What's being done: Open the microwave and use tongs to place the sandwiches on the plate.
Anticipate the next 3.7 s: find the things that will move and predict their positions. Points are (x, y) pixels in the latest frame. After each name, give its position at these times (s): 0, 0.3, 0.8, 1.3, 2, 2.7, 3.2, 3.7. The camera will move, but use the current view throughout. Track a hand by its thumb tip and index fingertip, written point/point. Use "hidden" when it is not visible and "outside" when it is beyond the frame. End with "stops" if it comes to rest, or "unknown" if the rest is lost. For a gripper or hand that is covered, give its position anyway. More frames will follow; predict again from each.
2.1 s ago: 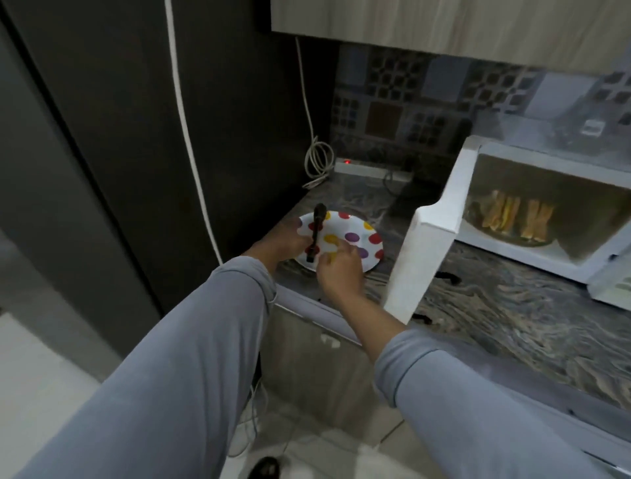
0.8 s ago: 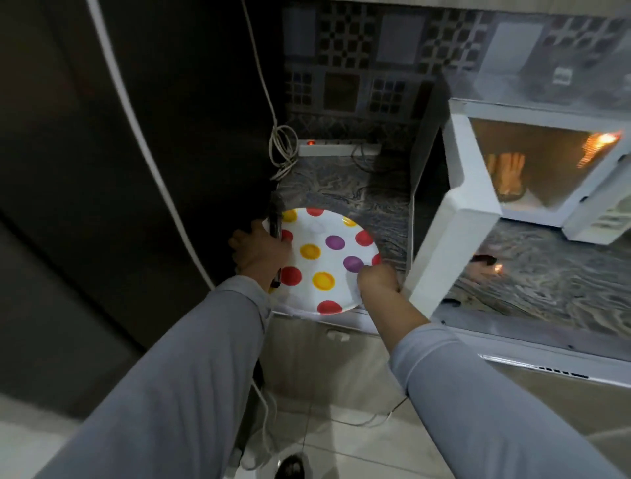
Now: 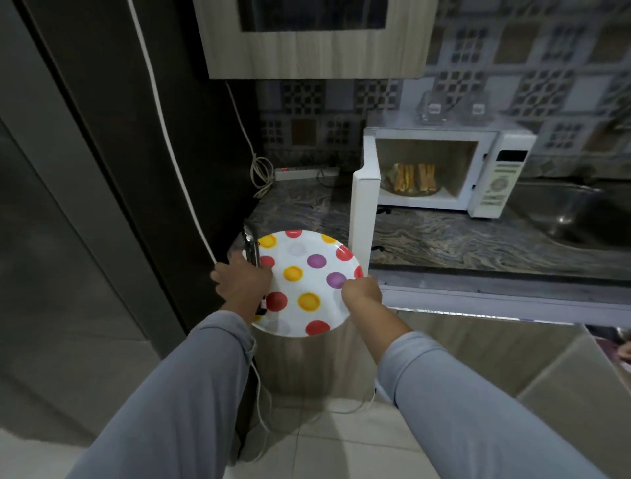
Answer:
polka-dot plate: (301, 282) (330, 311) (432, 344) (481, 278) (441, 248) (431, 242) stops
metal tongs: (253, 265) (282, 284) (379, 305) (433, 253) (401, 240) (430, 219) (446, 222) (453, 221)
left hand: (269, 260)/(238, 254) (297, 285)/(267, 277) (397, 311)/(365, 293) (445, 257)/(418, 247) (408, 239)/(385, 231) (430, 219)/(415, 215) (450, 210)/(454, 218) (436, 200)/(439, 205)
right hand: (351, 284)/(361, 281) (388, 320)/(399, 317) (498, 359)/(496, 361) (541, 282)/(538, 284) (487, 243)/(486, 251) (424, 194)/(426, 211) (434, 213)/(435, 215) (444, 213)/(446, 215)

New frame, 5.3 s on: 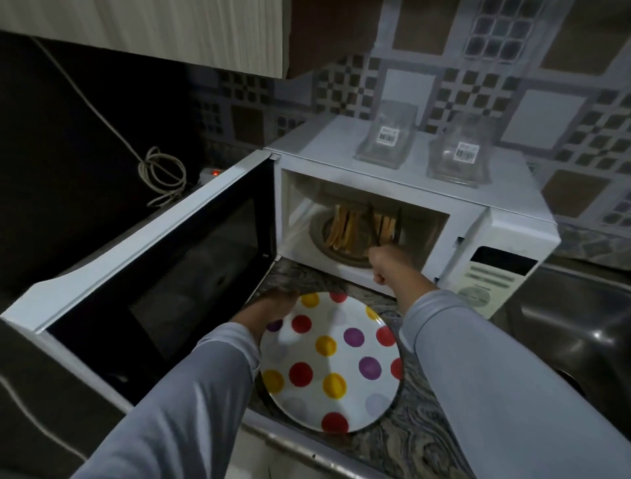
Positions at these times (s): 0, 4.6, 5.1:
metal tongs: (385, 235) (329, 284) (325, 366)
sliced sandwich: (383, 229) (370, 364) (370, 364)
sliced sandwich: (344, 228) (339, 270) (337, 342)
left hand: (294, 289)/(288, 290) (289, 312)/(283, 309) unknown
right hand: (368, 254)/(377, 257) (320, 296)/(336, 308) (313, 384)/(339, 394)

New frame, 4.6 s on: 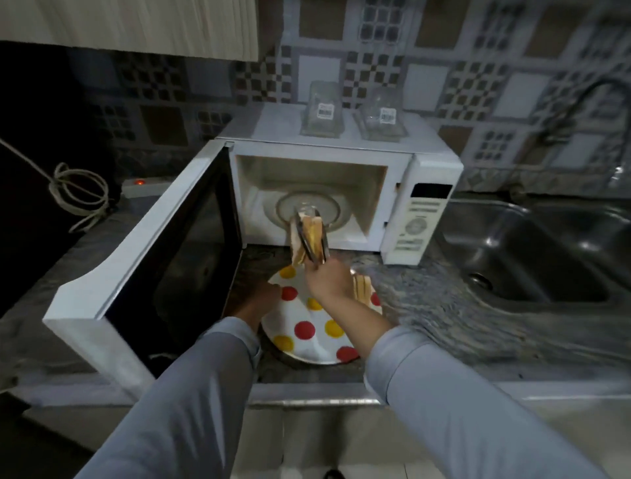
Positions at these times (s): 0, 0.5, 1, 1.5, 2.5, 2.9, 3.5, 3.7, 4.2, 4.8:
metal tongs: (312, 245) (331, 309) (330, 305) (339, 264) (362, 303) (368, 296) (304, 314) (288, 325) (286, 310) (285, 316)
sliced sandwich: (362, 288) (362, 288) (362, 288) (362, 288) (362, 288) (362, 288) (362, 288) (362, 288) (357, 303) (358, 305)
sliced sandwich: (309, 238) (326, 297) (327, 306) stops
right hand: (308, 256)/(322, 265) (326, 325)/(346, 328) (328, 326)/(352, 324) (347, 290)/(353, 304) (381, 308)/(397, 322) (386, 299)/(413, 318) (378, 294)/(401, 319) (384, 284)/(386, 305) (374, 292)/(383, 298) (374, 292)/(382, 303)

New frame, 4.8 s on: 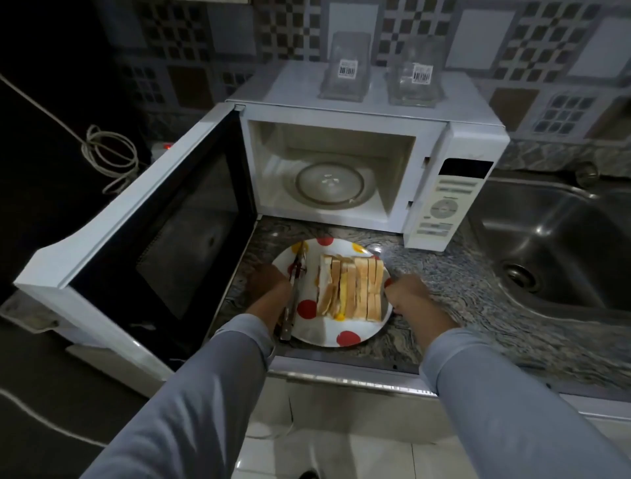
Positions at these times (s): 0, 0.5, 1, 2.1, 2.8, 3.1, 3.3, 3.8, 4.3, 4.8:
polka-dot plate: (330, 291) (344, 312) (344, 446) outside (78, 310) (120, 286) (137, 274) (131, 270) (111, 261) (111, 261)
metal tongs: (293, 291) (303, 313) (282, 465) outside (7, 318) (65, 289) (86, 276) (82, 268) hidden hidden
sliced sandwich: (369, 288) (388, 313) (410, 455) outside (103, 310) (145, 283) (160, 270) (152, 268) (142, 254) (142, 254)
sliced sandwich: (337, 287) (353, 309) (356, 449) outside (58, 311) (107, 282) (126, 269) (117, 265) stops
white microwave door: (163, 237) (163, 237) (163, 237) (163, 237) (163, 237) (163, 237) (163, 237) (163, 237) (174, 229) (238, 230)
left hand: (270, 268)/(260, 274) (284, 294)/(275, 288) (251, 432)/(254, 412) outside outside/(5, 298) (41, 268)/(52, 273) (72, 251)/(77, 261) (79, 242)/(79, 245) (162, 150)/(176, 119) (217, 167)/(244, 122)
right hand: (387, 277)/(397, 289) (406, 303)/(404, 316) (437, 462)/(436, 461) outside (131, 301)/(133, 317) (172, 275)/(183, 289) (176, 263)/(184, 275) (167, 257)/(183, 259) (101, 182)/(106, 141) (219, 219)/(250, 185)

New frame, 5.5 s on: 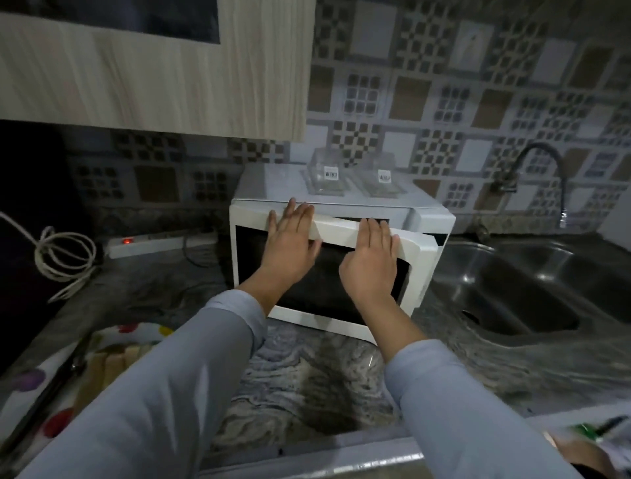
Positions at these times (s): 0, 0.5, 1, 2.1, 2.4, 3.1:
white microwave door: (325, 274) (327, 262) (328, 262) (328, 258) (327, 256) (337, 259)
left hand: (317, 237)/(308, 203) (325, 228)/(311, 194) (326, 221)/(314, 191) (325, 219)/(312, 192) (321, 219)/(311, 193) (317, 214)/(288, 200)
right hand: (357, 249)/(368, 217) (372, 230)/(368, 200) (366, 219)/(356, 199) (372, 214)/(359, 205) (375, 215)/(359, 206) (361, 216)/(362, 204)

